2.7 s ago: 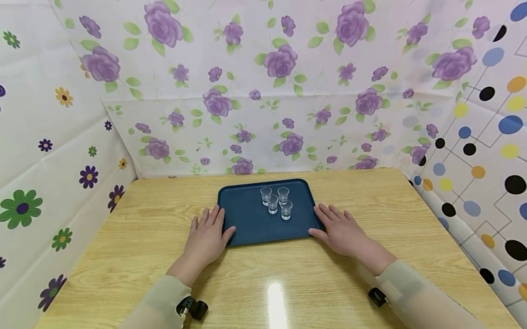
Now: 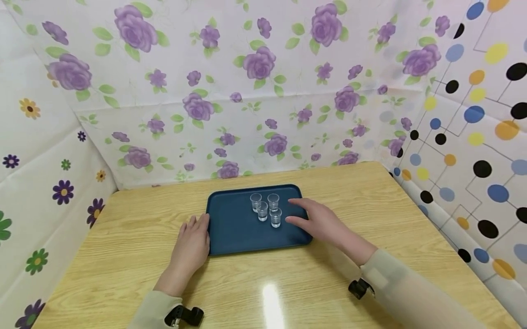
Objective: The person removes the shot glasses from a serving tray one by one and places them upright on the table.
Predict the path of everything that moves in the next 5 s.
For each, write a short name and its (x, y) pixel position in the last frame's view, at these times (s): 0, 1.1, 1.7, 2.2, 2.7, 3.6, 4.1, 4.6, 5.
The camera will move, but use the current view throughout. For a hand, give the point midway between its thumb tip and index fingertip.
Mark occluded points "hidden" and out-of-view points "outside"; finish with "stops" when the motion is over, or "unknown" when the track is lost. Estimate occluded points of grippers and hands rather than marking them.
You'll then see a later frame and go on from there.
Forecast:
clear shot glass: (276, 218) (275, 218) (275, 220) (283, 215) (301, 204) (328, 192) stops
right hand: (284, 209) (270, 213) (271, 216) (278, 211) (297, 200) (323, 187) (322, 189) (323, 189) (322, 183)

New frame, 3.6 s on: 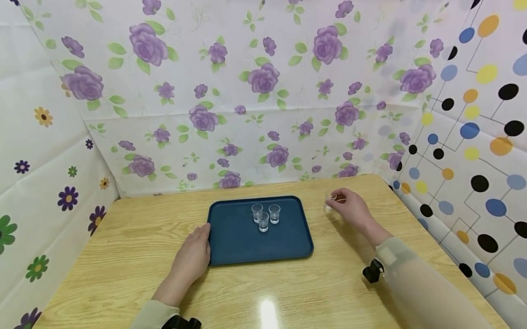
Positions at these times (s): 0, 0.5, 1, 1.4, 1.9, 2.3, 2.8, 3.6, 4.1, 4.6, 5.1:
right hand: (324, 198) (323, 199) (324, 199) (323, 194) (310, 191) (293, 198) (272, 204) (269, 208) (269, 209) (270, 212) (277, 213)

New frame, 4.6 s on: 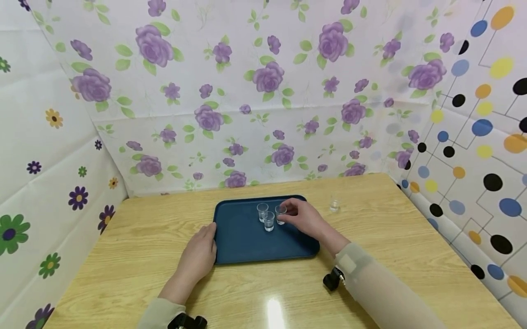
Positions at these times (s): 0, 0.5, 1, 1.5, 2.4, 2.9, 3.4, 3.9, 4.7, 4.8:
clear shot glass: (281, 215) (288, 215) (302, 216) (321, 218) (350, 211) (349, 205) (348, 203) (347, 203) hidden hidden
right hand: (276, 211) (283, 212) (296, 211) (315, 212) (343, 204) (343, 198) (342, 197) (342, 197) (333, 189) (328, 189)

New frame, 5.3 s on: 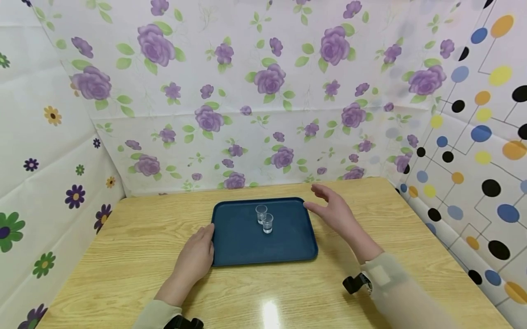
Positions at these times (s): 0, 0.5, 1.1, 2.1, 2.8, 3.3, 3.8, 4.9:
clear shot glass: (268, 223) (268, 223) (268, 223) (267, 225) (267, 224) (269, 223) (275, 219) (315, 216)
right hand: (304, 192) (281, 200) (267, 207) (262, 212) (262, 217) (263, 218) (269, 215) (308, 210)

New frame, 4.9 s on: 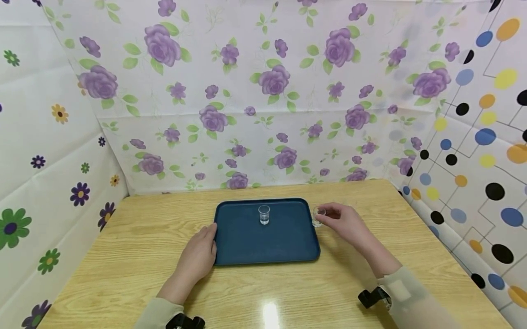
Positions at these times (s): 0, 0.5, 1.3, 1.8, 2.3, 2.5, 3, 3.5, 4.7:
clear shot glass: (318, 217) (337, 221) (343, 224) stops
right hand: (311, 211) (329, 213) (336, 217) (337, 218) (339, 209) (335, 206) (316, 203) (295, 203) (263, 206)

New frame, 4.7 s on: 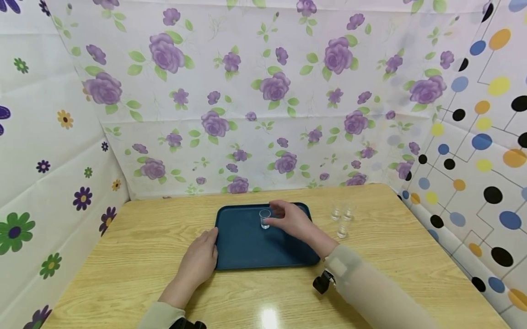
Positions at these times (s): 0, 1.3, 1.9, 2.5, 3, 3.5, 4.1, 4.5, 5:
clear shot glass: (265, 218) (264, 220) (267, 223) (284, 224) (302, 226) (318, 226) (340, 224) (353, 224) (363, 226)
right hand: (264, 210) (259, 214) (262, 218) (278, 219) (295, 220) (312, 219) (332, 216) (346, 216) (354, 218)

